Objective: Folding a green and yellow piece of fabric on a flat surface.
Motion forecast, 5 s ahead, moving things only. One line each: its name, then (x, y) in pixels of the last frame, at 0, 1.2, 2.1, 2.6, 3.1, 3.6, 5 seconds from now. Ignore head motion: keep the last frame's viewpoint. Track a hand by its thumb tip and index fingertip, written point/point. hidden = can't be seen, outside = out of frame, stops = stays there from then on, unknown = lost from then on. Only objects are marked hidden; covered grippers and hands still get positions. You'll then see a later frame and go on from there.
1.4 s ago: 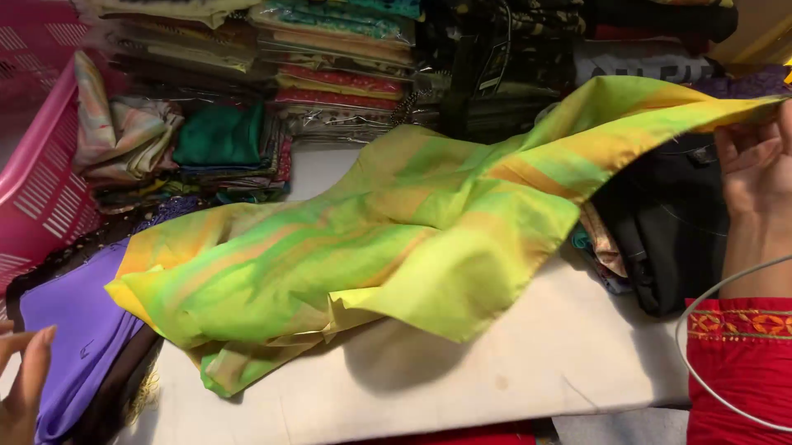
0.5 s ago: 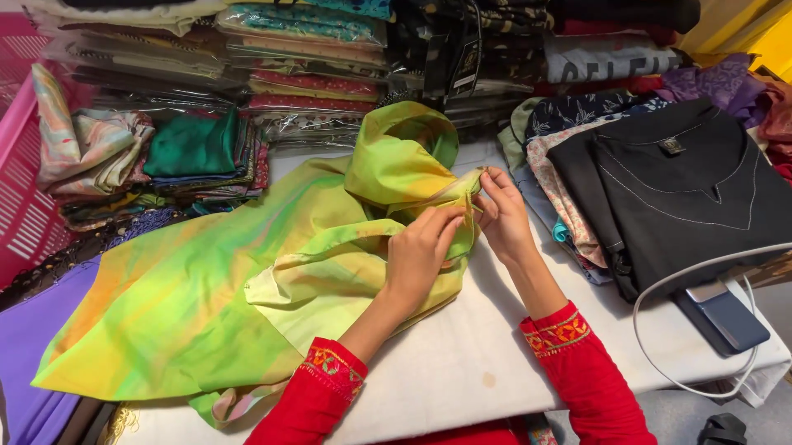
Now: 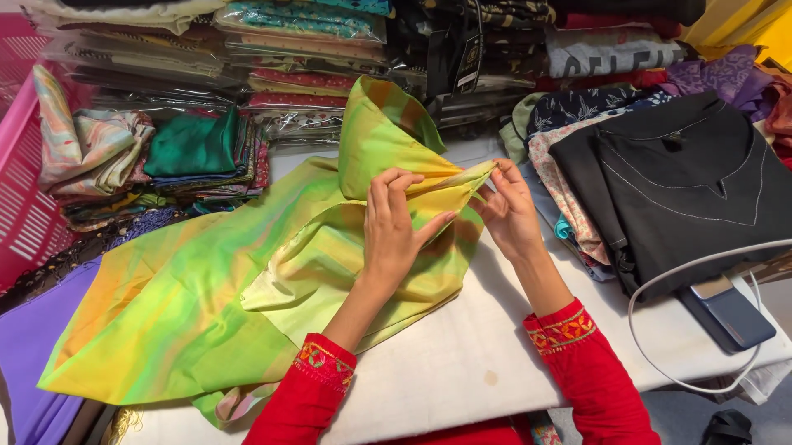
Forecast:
green and yellow fabric: (285, 266) (326, 285) (307, 287) (306, 288) (299, 284) stops
right hand: (497, 173)/(491, 167) (553, 159)/(556, 159) (487, 165)/(480, 162) (479, 167)/(474, 157) (492, 167)/(488, 156) (481, 176)/(478, 169) (449, 221)/(463, 207)

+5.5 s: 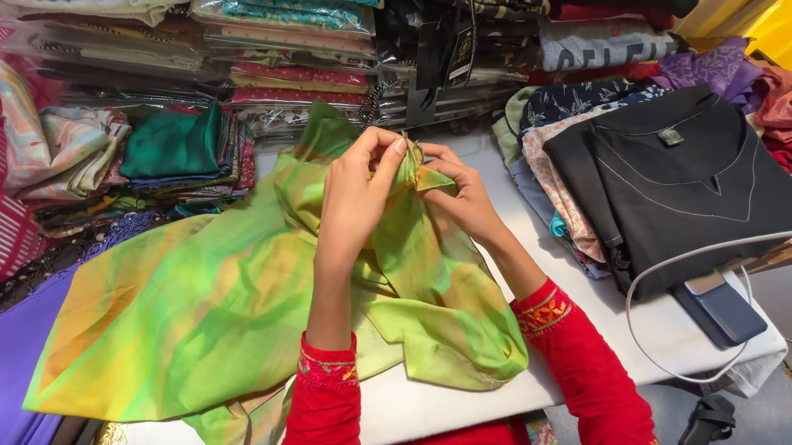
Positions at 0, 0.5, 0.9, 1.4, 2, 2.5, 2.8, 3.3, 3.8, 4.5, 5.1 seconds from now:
green and yellow fabric: (285, 284) (274, 280) (269, 282) (270, 282) (304, 278) (298, 277) (279, 273) (272, 235) (248, 234) (269, 249) (265, 247)
left hand: (398, 140)/(395, 147) (375, 139)/(373, 144) (365, 141)/(357, 128) (370, 146)/(363, 140) (271, 136)/(261, 137) (120, 156)/(113, 171) (15, 192)/(19, 204) outside outside/(1, 261) (409, 237)/(393, 233) (365, 196)/(362, 181)
right hand: (422, 195)/(413, 178) (408, 176)/(397, 163) (400, 177)/(392, 167) (389, 189)/(385, 179) (402, 247)/(399, 237) (412, 259)/(405, 236) (455, 234)/(448, 219) (513, 162)/(513, 139) (442, 197)/(446, 194) (463, 220)/(461, 212) (467, 219)/(464, 204)

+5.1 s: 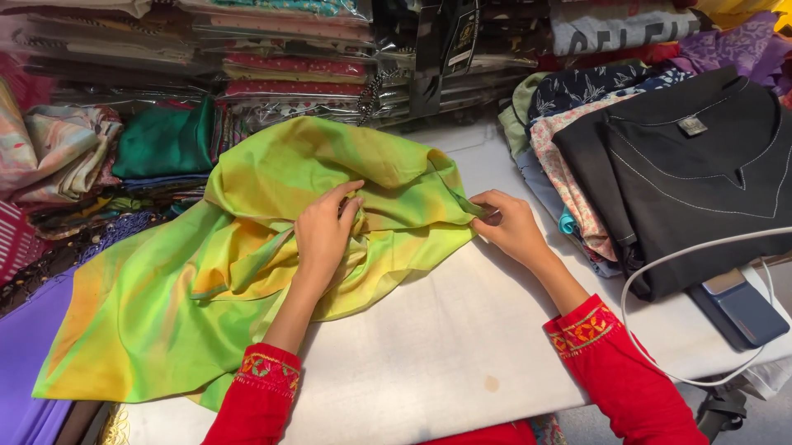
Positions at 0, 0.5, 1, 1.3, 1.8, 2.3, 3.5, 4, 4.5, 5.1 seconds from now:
left hand: (363, 199)/(360, 182) (437, 192)/(429, 185) (445, 200)/(436, 189) (459, 200)/(449, 189) (475, 201)/(474, 189) (469, 206)/(464, 197) (452, 169)/(454, 165) (404, 142)/(407, 132) (401, 150)/(389, 136) (476, 206)/(467, 198)
right hand: (471, 220)/(468, 204) (463, 229)/(464, 216) (496, 191)/(486, 192) (501, 189)/(494, 189) (503, 183)/(498, 188) (497, 187)/(489, 195) (477, 210)/(457, 206) (476, 200)/(471, 198) (500, 194)/(508, 195) (523, 181)/(493, 188)

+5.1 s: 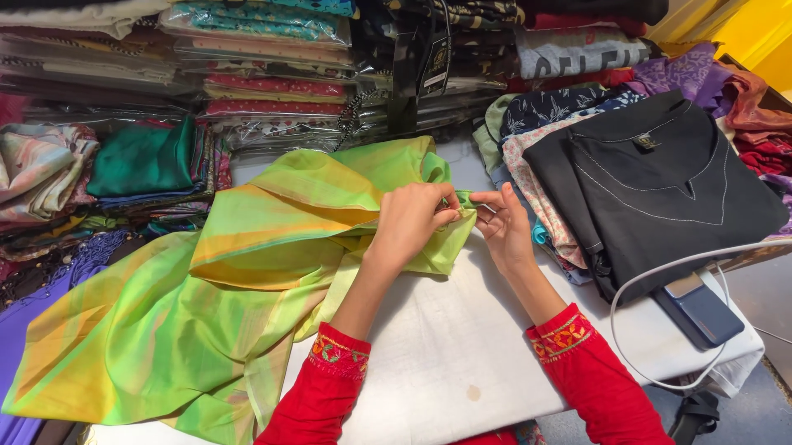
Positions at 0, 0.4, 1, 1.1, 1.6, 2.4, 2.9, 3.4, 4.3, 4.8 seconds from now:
green and yellow fabric: (254, 278) (248, 273) (255, 255) (254, 256) (263, 253) (264, 270) (265, 274) (367, 256) (387, 253) (373, 239)
left hand: (460, 214)/(451, 207) (454, 202)/(447, 201) outside/(6, 231) outside (132, 138)/(120, 144) (482, 198)/(470, 196) (456, 198)/(446, 185) (328, 251)/(315, 240) (393, 307)/(385, 292) (272, 221)/(275, 220)
right hand: (504, 189)/(476, 197) (462, 217)/(461, 199) (493, 192)/(492, 174) (496, 185)/(494, 169) (535, 185)/(527, 183) (468, 218)/(465, 189) (491, 199)/(487, 186) (663, 157)/(675, 153) (670, 164)/(677, 166) (663, 164)/(672, 165)

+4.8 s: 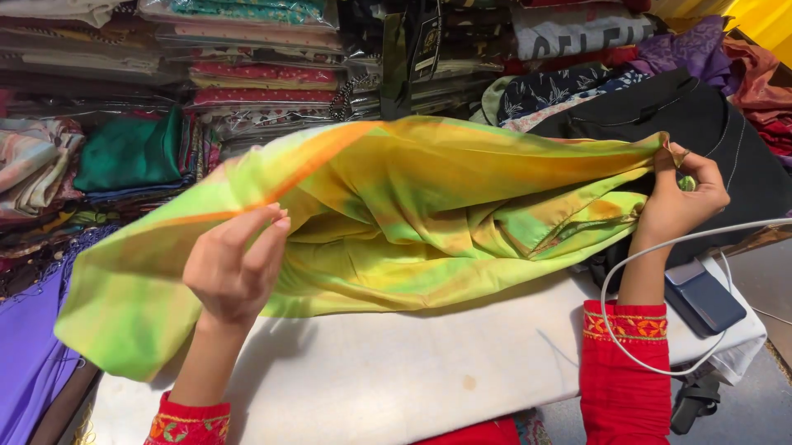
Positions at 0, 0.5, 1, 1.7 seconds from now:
green and yellow fabric: (365, 229) (375, 229) (382, 235) (336, 261)
left hand: (260, 211)/(262, 210) (145, 209)/(107, 193) (262, 260)/(259, 257) (352, 351)/(367, 327)
right hand: (663, 150)/(672, 151) (670, 154)/(680, 153) (631, 156)/(643, 149) (414, 281)/(396, 271)

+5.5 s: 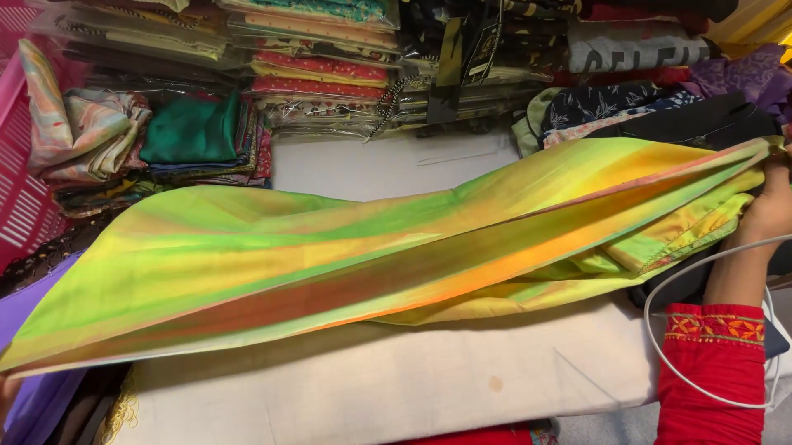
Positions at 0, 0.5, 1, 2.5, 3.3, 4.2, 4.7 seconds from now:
green and yellow fabric: (390, 253) (391, 240) (389, 252) (364, 228) (362, 228) (364, 228) (369, 231)
right hand: (772, 160)/(771, 147) (772, 158)/(782, 151) (704, 166)/(712, 150) (441, 269)/(438, 260) (437, 268)/(442, 270) (429, 277)/(436, 269) (466, 287)/(471, 280)

